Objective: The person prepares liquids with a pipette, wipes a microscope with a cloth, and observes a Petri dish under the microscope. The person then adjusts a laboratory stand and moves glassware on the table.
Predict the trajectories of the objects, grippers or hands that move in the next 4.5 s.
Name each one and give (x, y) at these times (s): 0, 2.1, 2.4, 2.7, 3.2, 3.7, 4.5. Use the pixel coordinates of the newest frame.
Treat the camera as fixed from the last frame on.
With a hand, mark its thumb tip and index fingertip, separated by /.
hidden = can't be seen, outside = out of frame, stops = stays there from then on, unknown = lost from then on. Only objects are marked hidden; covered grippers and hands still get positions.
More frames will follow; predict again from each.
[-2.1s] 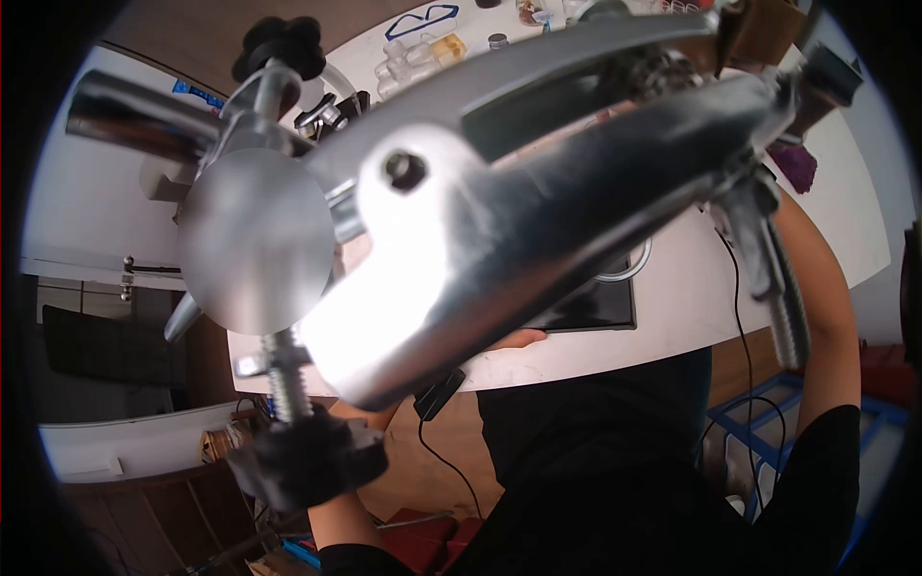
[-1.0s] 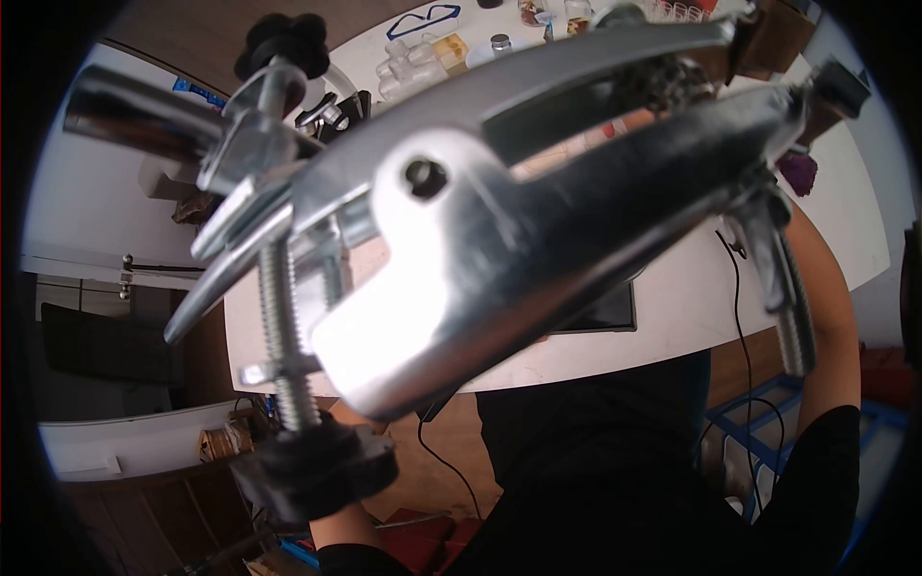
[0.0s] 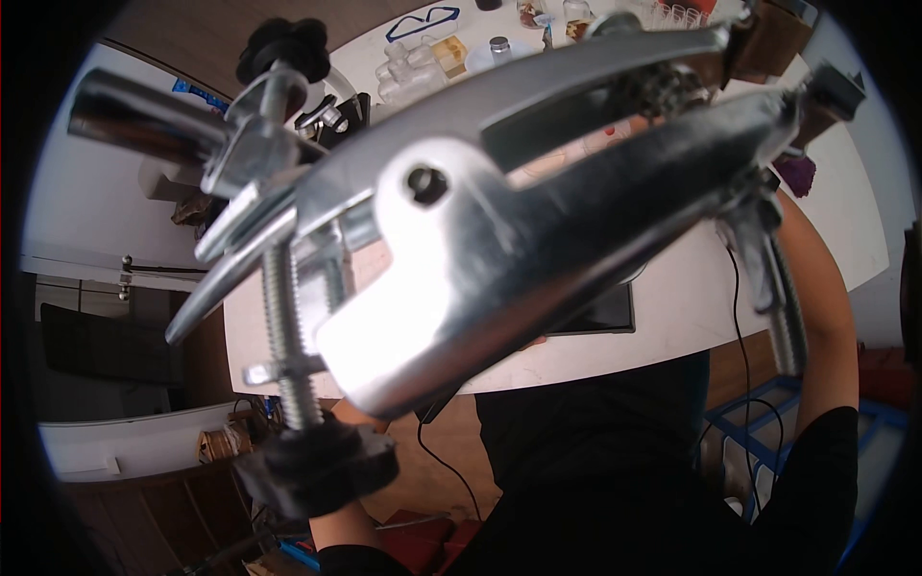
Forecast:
right hand: (624, 141)/(629, 131) (617, 168)/(611, 130) (620, 169)/(609, 131) (622, 166)/(614, 125) (686, 173)/(686, 154) (688, 176)/(686, 160) (585, 150)/(579, 120)

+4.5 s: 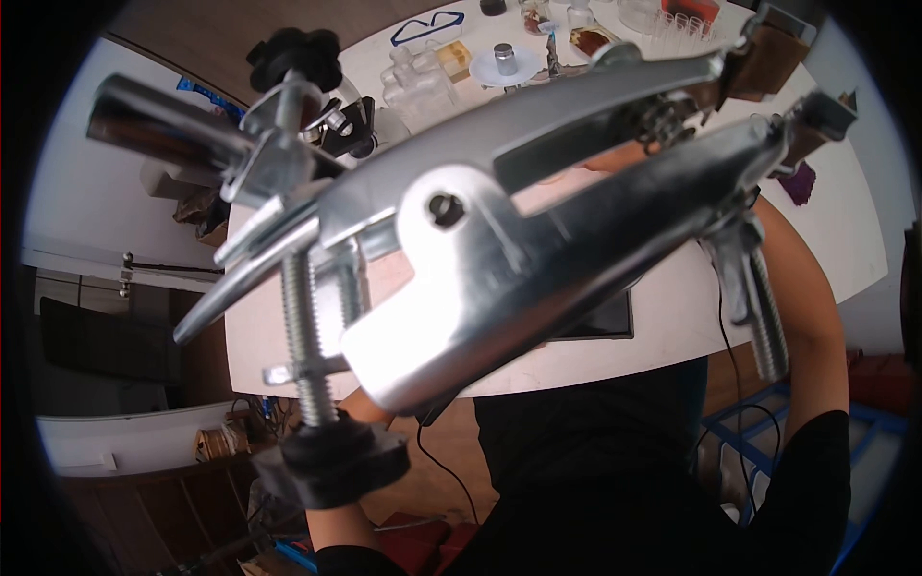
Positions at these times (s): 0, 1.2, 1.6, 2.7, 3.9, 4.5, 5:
glass alcohol lamp: hidden (292, 242) (292, 242) (313, 252) (555, 314) (581, 323) (585, 296)
left hand: (538, 341)/(531, 232) (416, 291)/(364, 221) (300, 246)/(247, 225) (329, 282)/(300, 238) (567, 360)/(559, 278) (593, 333)/(571, 255) (594, 327)/(569, 242)
right hand: (587, 157)/(581, 127) (693, 191)/(693, 161) (702, 200)/(713, 165) (689, 245)/(682, 188) (643, 292)/(630, 229) (606, 338)/(576, 257) (606, 333)/(583, 246)

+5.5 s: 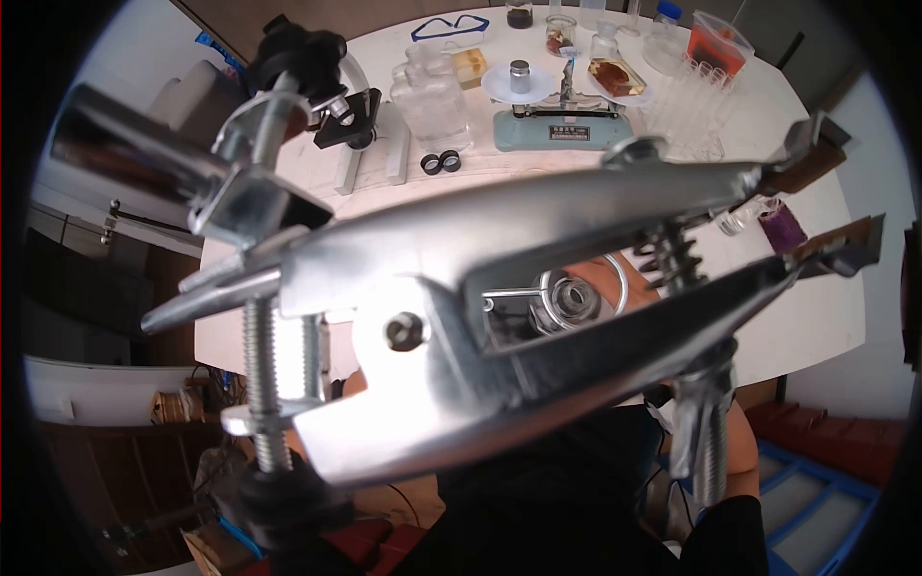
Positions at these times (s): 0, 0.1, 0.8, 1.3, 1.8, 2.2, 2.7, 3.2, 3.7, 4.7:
clear glass beaker: hidden hidden (261, 226) (261, 225) (298, 176) (420, 135) (540, 209) (566, 201) (590, 305) (594, 287)
left hand: (453, 359)/(461, 329) (380, 320)/(373, 283) (293, 228)/(237, 219) (279, 222)/(234, 222) (334, 200)/(257, 143) (418, 180)/(372, 73) (487, 251)/(532, 155) (504, 298)/(598, 198) (622, 273)/(644, 166) (536, 480)/(616, 344)
right hand: (573, 348)/(567, 263) (574, 348)/(566, 265) (580, 361)/(577, 309) (587, 348)/(585, 278) (592, 354)/(582, 261) (601, 353)/(606, 245) (587, 359)/(605, 223) (579, 342)/(606, 219) (579, 338)/(593, 259) (587, 343)/(591, 259)

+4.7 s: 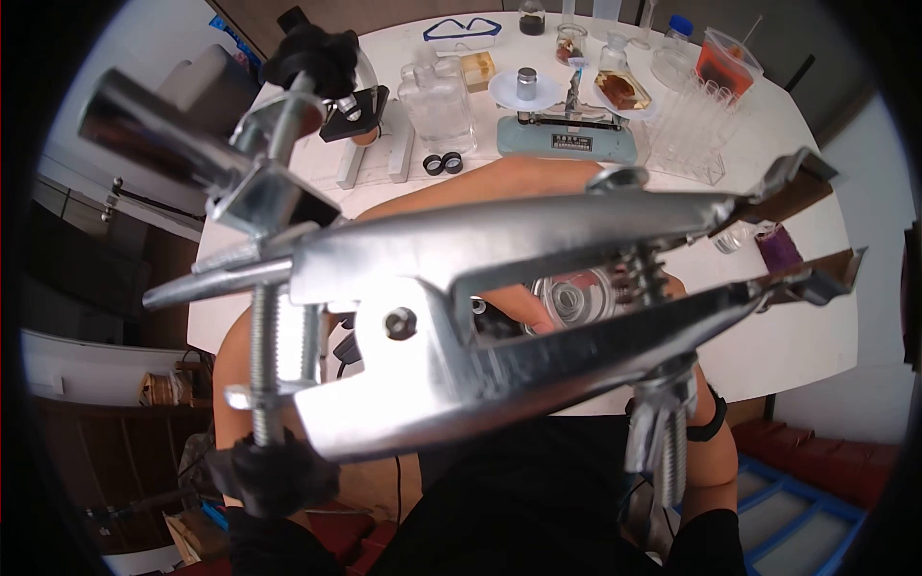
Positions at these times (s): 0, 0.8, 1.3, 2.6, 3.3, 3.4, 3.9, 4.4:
clear glass beaker: (583, 295) (595, 296) (595, 313) stops
glass dropper pipette with red bulb: hidden (743, 189) (743, 189) hidden hidden hidden hidden (763, 225)
left hand: (515, 478)/(599, 351) (516, 299)/(585, 221) (473, 260)/(506, 214) (364, 220)/(380, 211) (390, 218)/(381, 201) (384, 213)/(379, 198) (387, 222)/(385, 207) (380, 208)/(378, 200)
right hand: (574, 349)/(582, 268) (563, 343)/(579, 253) (587, 355)/(607, 234) (792, 149)/(776, 119) (798, 210)/(801, 206) (790, 215)/(796, 208) (780, 214)/(787, 215) (781, 213)/(784, 212)

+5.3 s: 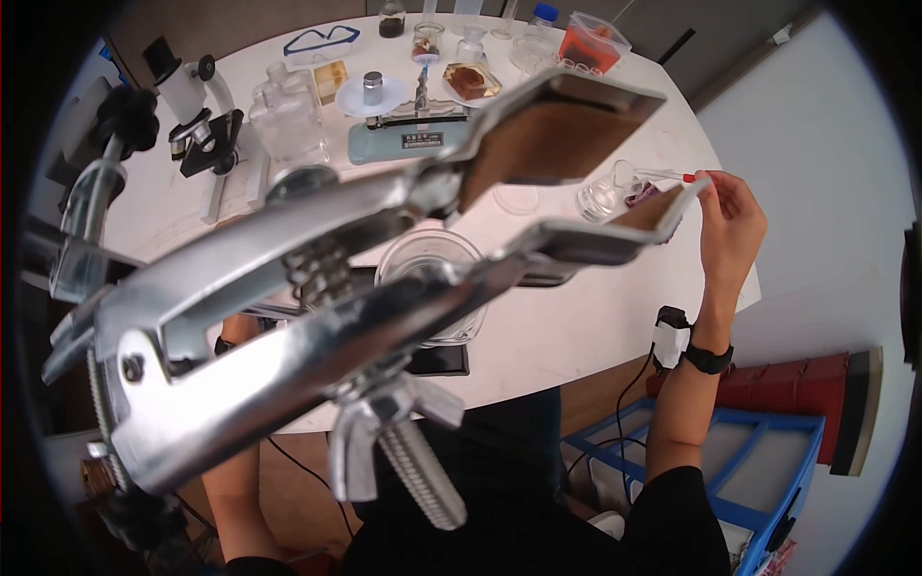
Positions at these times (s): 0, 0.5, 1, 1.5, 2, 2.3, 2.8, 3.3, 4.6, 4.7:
glass dropper pipette with red bulb: (666, 176) (663, 182) (694, 190) (624, 227) (396, 342) (413, 309) (399, 313) (390, 285) stops
left hand: (259, 230)/(251, 223) (257, 231)/(248, 224) (242, 261)/(239, 261) (260, 247)/(254, 226) (245, 245)/(245, 225) (257, 245)/(257, 225) (259, 250)/(256, 229) (256, 244)/(254, 221) stops
right hand: (703, 174)/(704, 175) (699, 184)/(702, 181) (763, 257)/(796, 222) (574, 437)/(612, 439) (494, 369)/(504, 345) (504, 368)/(521, 342) (522, 373)/(521, 350) (530, 355)/(529, 330) (520, 360)/(538, 357) (522, 363)/(542, 361)

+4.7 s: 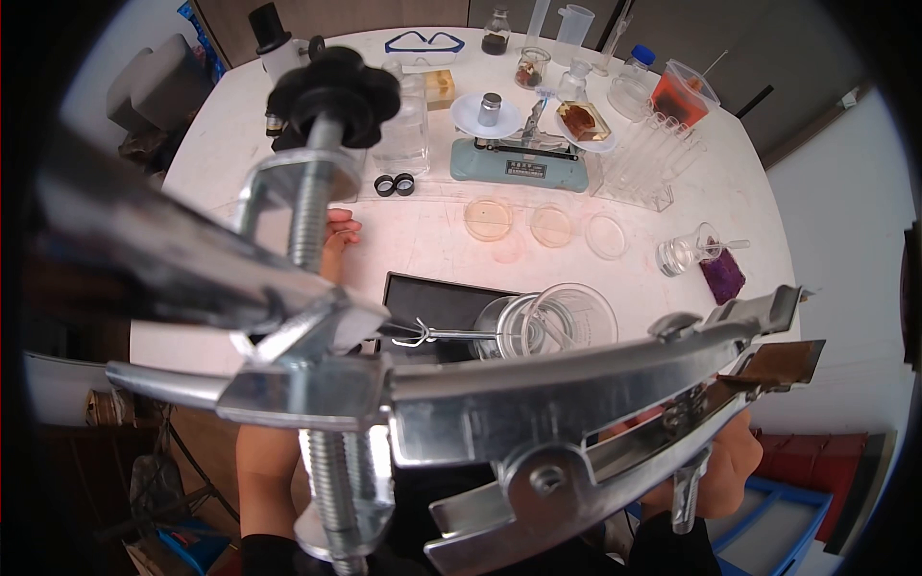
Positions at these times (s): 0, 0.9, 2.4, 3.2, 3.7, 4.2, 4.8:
glass dropper pipette with red bulb: (562, 344) (567, 351) (592, 345) (595, 344) (604, 339) stops
right hand: (621, 408)/(645, 410) (624, 430)/(642, 433) (633, 411)/(663, 395) (626, 391)/(639, 382) (625, 376)/(669, 365) (627, 381)/(672, 365) (628, 385)/(673, 368)

